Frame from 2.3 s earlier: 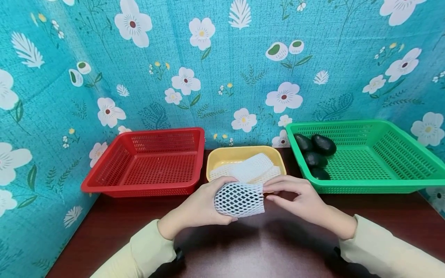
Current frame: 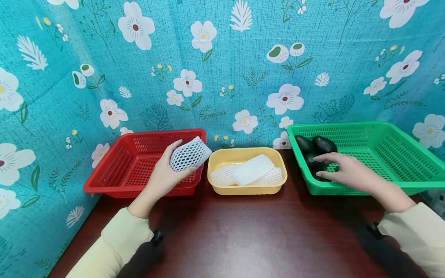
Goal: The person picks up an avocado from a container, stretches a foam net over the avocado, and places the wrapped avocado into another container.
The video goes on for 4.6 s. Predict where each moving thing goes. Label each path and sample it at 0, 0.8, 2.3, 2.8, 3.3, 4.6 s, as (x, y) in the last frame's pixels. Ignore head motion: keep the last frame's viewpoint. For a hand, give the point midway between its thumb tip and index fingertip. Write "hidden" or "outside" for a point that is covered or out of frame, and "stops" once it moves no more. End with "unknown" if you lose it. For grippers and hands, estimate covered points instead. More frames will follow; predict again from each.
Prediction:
avocado wrapped in white foam net: (189, 155) (182, 158) (187, 168) (186, 169) (186, 169) (183, 173)
dark green avocado: (320, 174) (320, 174) (315, 171) (316, 172) (316, 173) (325, 166)
left hand: (192, 155) (183, 159) (188, 170) (189, 172) (188, 172) (182, 167)
right hand: (319, 167) (318, 173) (315, 176) (317, 178) (317, 179) (327, 168)

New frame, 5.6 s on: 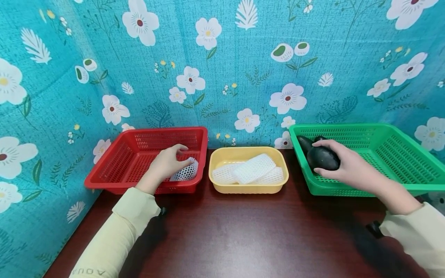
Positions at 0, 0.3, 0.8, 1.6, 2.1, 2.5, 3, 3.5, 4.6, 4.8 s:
dark green avocado: (323, 158) (313, 166) (296, 182) (273, 208) (264, 222) (260, 228) (255, 228) (256, 226) stops
left hand: (192, 156) (200, 154) (215, 155) (240, 160) (249, 168) (253, 171) (254, 172) (254, 171) (248, 162) (246, 161)
right hand: (319, 158) (308, 167) (290, 183) (268, 209) (259, 224) (255, 229) (252, 229) (252, 226) (253, 226) (254, 221)

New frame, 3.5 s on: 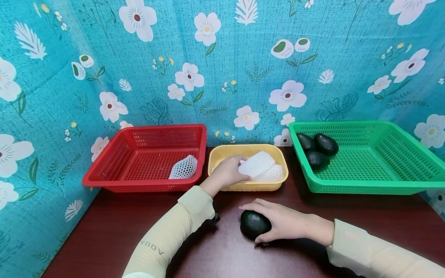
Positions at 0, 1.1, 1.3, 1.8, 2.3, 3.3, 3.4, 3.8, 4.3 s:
white foam net sleeve: (255, 165) (252, 162) (250, 160) (246, 159) (243, 164) (242, 175) (241, 175) (239, 180) (236, 184)
left hand: (253, 168) (248, 159) (246, 159) (242, 159) (240, 166) (237, 177) (237, 178) (242, 179) (242, 178)
right hand: (251, 224) (253, 224) (254, 219) (257, 205) (267, 187) (267, 175) (266, 176) (260, 181) (251, 188)

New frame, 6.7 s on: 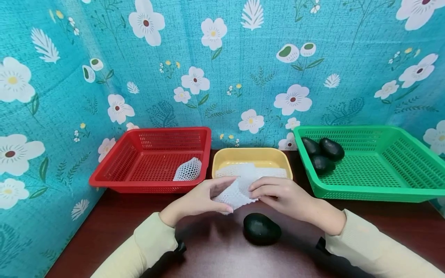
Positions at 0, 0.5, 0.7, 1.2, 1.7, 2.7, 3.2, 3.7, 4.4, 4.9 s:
white foam net sleeve: (236, 194) (234, 198) (235, 198) (237, 190) (235, 189) (227, 190) (222, 196) (219, 200) stops
left hand: (240, 194) (236, 198) (236, 196) (246, 190) (242, 191) (230, 194) (225, 198) (222, 201) stops
right hand: (257, 201) (257, 210) (259, 211) (254, 197) (252, 193) (261, 200) (262, 222) (261, 229) (259, 230) (261, 221)

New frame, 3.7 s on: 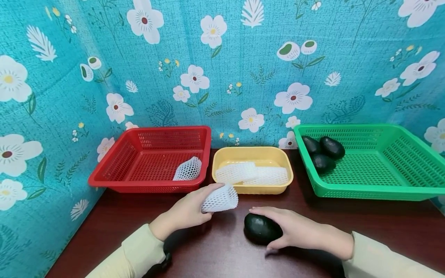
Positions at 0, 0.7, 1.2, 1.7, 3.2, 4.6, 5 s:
dark green avocado: (263, 229) (262, 229) (264, 221) (270, 202) (264, 201) (259, 204) (256, 204)
white foam net sleeve: (220, 199) (221, 201) (221, 201) (223, 200) (237, 200) (242, 203) (244, 203)
left hand: (223, 200) (224, 203) (225, 203) (226, 203) (247, 201) (252, 203) (254, 204)
right hand: (261, 229) (260, 229) (261, 221) (268, 204) (264, 202) (271, 205) (269, 206)

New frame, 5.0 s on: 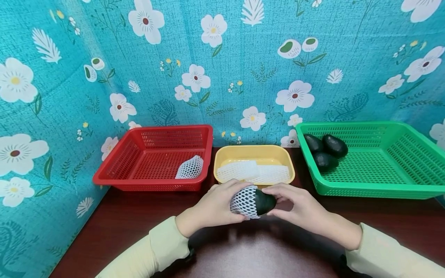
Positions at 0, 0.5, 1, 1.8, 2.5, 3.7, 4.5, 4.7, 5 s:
white foam net sleeve: (245, 202) (248, 202) (248, 199) (244, 197) (249, 197) (253, 200) (255, 200) stops
left hand: (255, 202) (258, 202) (253, 201) (248, 195) (250, 195) (256, 201) stops
right hand: (269, 205) (267, 204) (269, 199) (275, 198) (276, 196) (275, 200) (277, 199) (279, 198) (287, 193)

